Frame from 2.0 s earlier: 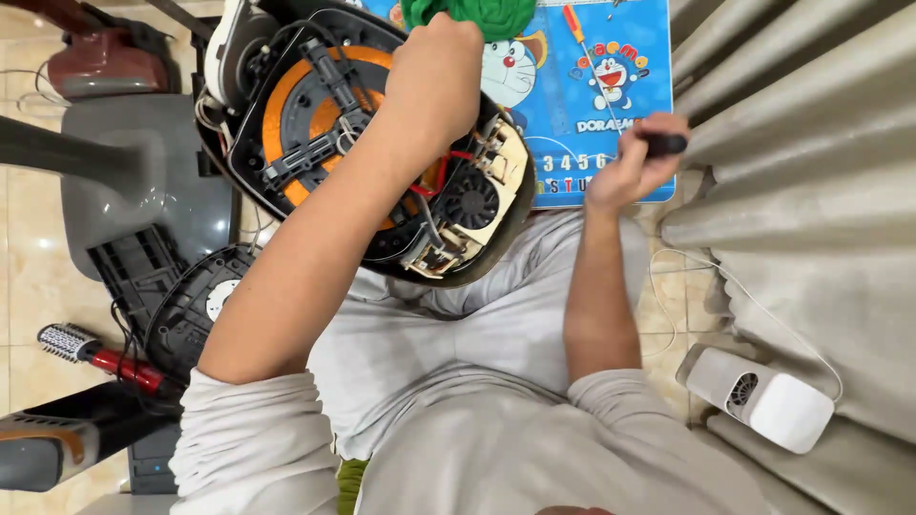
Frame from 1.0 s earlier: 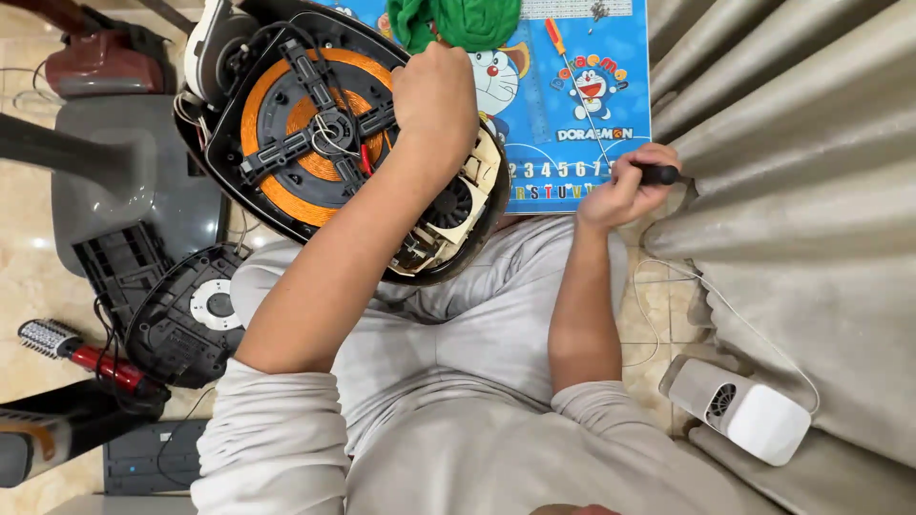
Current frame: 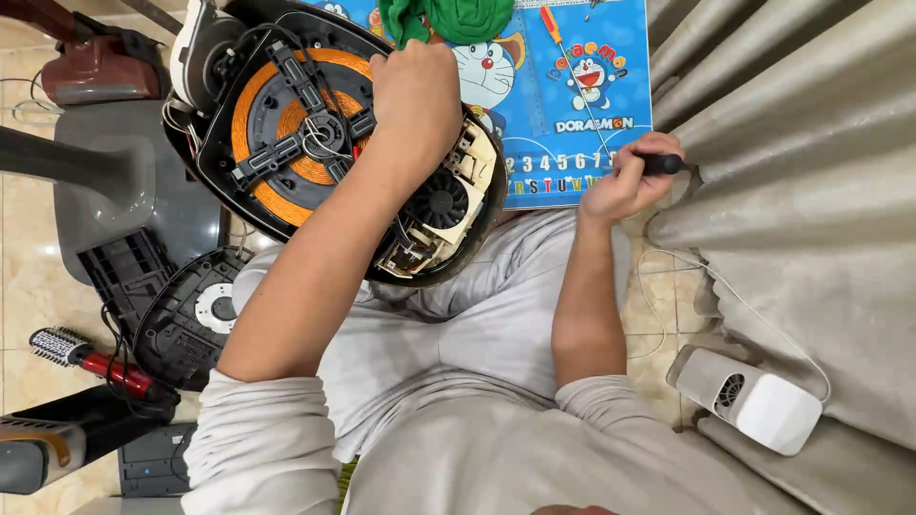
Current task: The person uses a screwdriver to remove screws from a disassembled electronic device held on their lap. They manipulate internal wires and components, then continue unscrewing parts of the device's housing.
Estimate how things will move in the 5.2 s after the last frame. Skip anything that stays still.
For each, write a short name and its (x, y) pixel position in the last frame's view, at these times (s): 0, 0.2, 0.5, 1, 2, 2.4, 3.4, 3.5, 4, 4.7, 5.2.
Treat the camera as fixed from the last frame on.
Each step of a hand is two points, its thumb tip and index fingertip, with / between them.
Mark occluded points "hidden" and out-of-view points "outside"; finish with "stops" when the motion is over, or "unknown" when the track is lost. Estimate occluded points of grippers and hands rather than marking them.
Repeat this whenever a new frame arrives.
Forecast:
black-handled screwdriver: (654, 164) (655, 164) (654, 164) (656, 160) (608, 136) (638, 25) (449, 241) (418, 246) (417, 246) (414, 245) (395, 250)
opened rice cooker with copper coil: (336, 143) (337, 142) (335, 139) (337, 141) (352, 125) (352, 125) (333, 162) (324, 166) (327, 161) stops
left hand: (428, 92)/(431, 89) (430, 89)/(432, 89) (430, 89)/(432, 89) (413, 77)/(419, 70) (500, 173)/(433, 153) (285, 217)/(256, 275) (391, 273)/(358, 248) (381, 276)/(362, 249) (385, 275)/(370, 254) stops
right hand: (629, 158)/(638, 154) (626, 162)/(637, 155) (624, 161)/(636, 156) (628, 157)/(639, 152) (574, 125)/(578, 108) (636, 47)/(636, 38) (433, 260)/(449, 225) (395, 264)/(416, 232) (395, 255)/(410, 229) (391, 260)/(407, 233) (379, 263)/(379, 230)

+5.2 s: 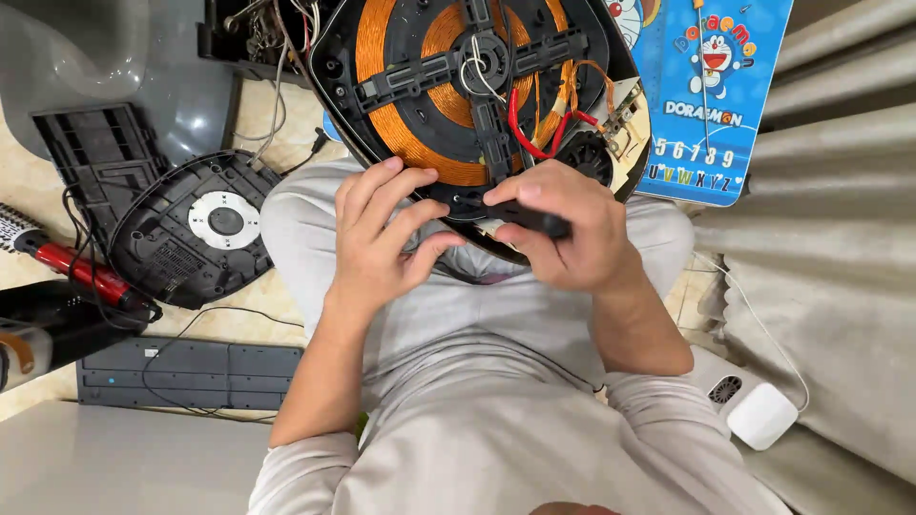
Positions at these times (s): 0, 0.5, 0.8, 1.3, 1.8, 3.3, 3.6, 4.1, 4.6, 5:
black-handled screwdriver: (527, 217) (508, 220) (496, 221) (476, 224) (487, 222) (493, 215) (499, 223) (497, 219) (494, 221) (496, 212)
right hand: (497, 227)/(516, 191) (484, 236)/(484, 222) (477, 246)/(463, 238) (495, 246)/(487, 235) (482, 244)/(492, 238) (509, 230)/(507, 226) (484, 241)/(515, 243) (500, 236)/(515, 239) (501, 239)/(512, 232) (497, 224)/(513, 217)

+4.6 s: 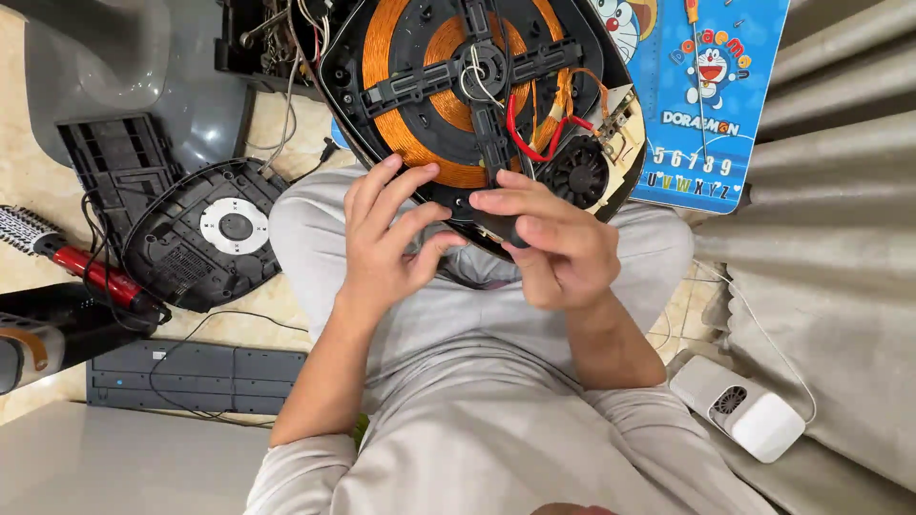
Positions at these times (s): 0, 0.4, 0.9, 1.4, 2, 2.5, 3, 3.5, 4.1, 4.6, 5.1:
black-handled screwdriver: (497, 222) (499, 213) (504, 220) (501, 218) (509, 222) (498, 219) (506, 219) (512, 213) (501, 214) (506, 207) (522, 201)
right hand: (503, 240)/(514, 232) (499, 225)/(515, 218) (491, 241)/(521, 238) (508, 238)/(519, 229) (487, 240)/(529, 239) (493, 236)/(517, 234) (484, 232)/(520, 218) (488, 220)/(534, 206) (485, 230)/(511, 215) (485, 215)/(527, 194) (505, 211)/(546, 182)

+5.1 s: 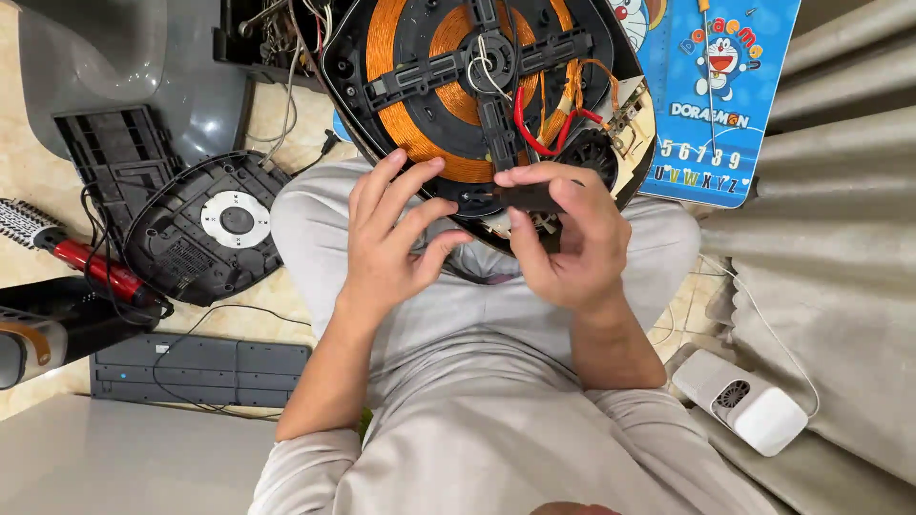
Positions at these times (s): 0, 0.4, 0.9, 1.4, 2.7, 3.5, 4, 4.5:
black-handled screwdriver: (527, 197) (531, 203) (572, 212) (658, 232) (735, 216) (787, 20) (836, 31) (433, 101)
opened rice cooker with copper coil: (490, 82) (489, 83) (487, 83) (486, 78) (486, 78) (486, 78) (499, 78) (460, 65)
left hand: (476, 231)/(458, 205) (475, 234)/(459, 205) (477, 239)/(460, 204) (482, 231)/(481, 226) (539, 248)/(563, 244) (419, 187)/(388, 151) (454, 197)/(421, 178) (353, 181)/(339, 169)
right hand: (509, 208)/(552, 179) (509, 211)/(554, 193) (544, 216)/(657, 202) (634, 251)/(756, 228) (706, 176)/(693, 186) (753, 29)/(760, 28) outside (426, 119)/(453, 55)

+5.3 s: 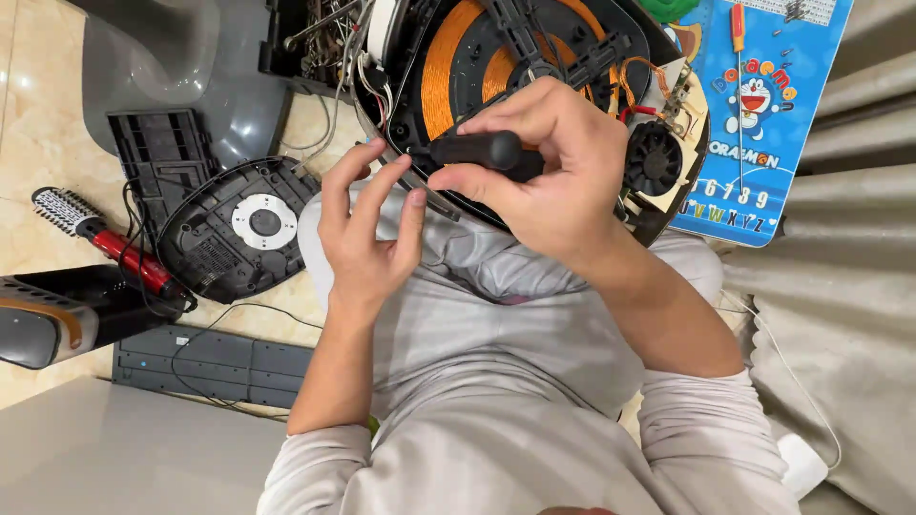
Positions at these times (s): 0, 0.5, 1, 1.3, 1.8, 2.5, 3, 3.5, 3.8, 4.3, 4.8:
black-handled screwdriver: (472, 149) (449, 154) (438, 146) (431, 132) (451, 109) (415, 129) (416, 138) hidden hidden hidden hidden
left hand: (419, 189)/(404, 160) (418, 190)/(399, 158) (422, 192)/(387, 150) (417, 163)/(398, 98) (420, 154)/(414, 101) (423, 172)/(418, 87) (421, 164)/(415, 93) (419, 159)/(393, 85) (411, 152)/(395, 83) (418, 154)/(397, 100) (430, 145)/(401, 80)
right hand: (437, 182)/(496, 144) (418, 177)/(465, 131) (422, 169)/(433, 120) (393, 158)/(415, 99) (416, 164)/(392, 135) (405, 175)/(411, 168) (414, 169)/(407, 165) (410, 166)/(390, 157) (396, 175)/(378, 161) (423, 158)/(375, 147) (403, 154)/(379, 142)

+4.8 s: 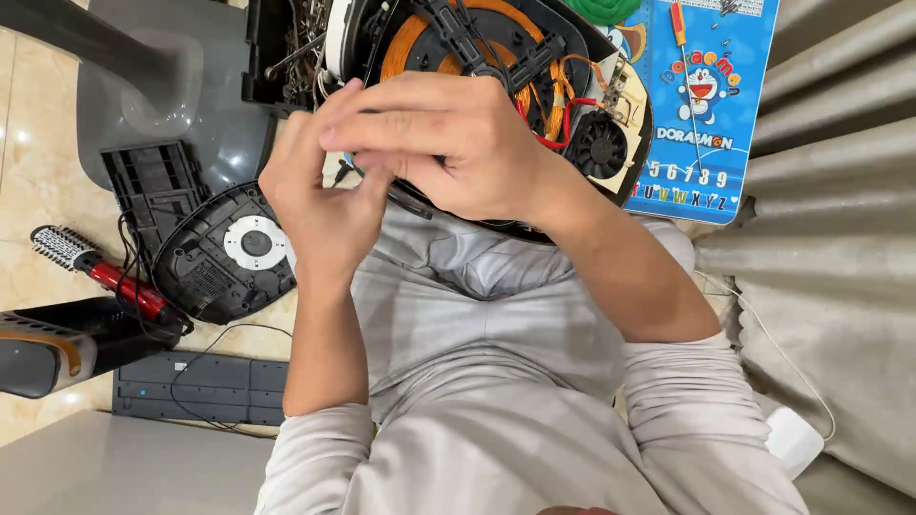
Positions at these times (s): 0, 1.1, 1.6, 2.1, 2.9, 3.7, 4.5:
black-handled screwdriver: hidden hidden hidden hidden (398, 109) (568, 65) (841, 222)
opened rice cooker with copper coil: (490, 86) (487, 85) (488, 84) (488, 85) (487, 84) (480, 90) (473, 95)
left hand: (395, 147)/(358, 87) (376, 157)/(353, 110) (369, 150)/(340, 91) (377, 154)/(356, 98) (352, 152)/(334, 125) (373, 141)/(377, 134) (337, 157)/(352, 145)
right hand: (363, 154)/(335, 142) (369, 149)/(314, 131) (353, 180)/(312, 158) (373, 161)/(319, 126) (404, 135)/(372, 58) (522, 93)/outside (788, 211)/outside

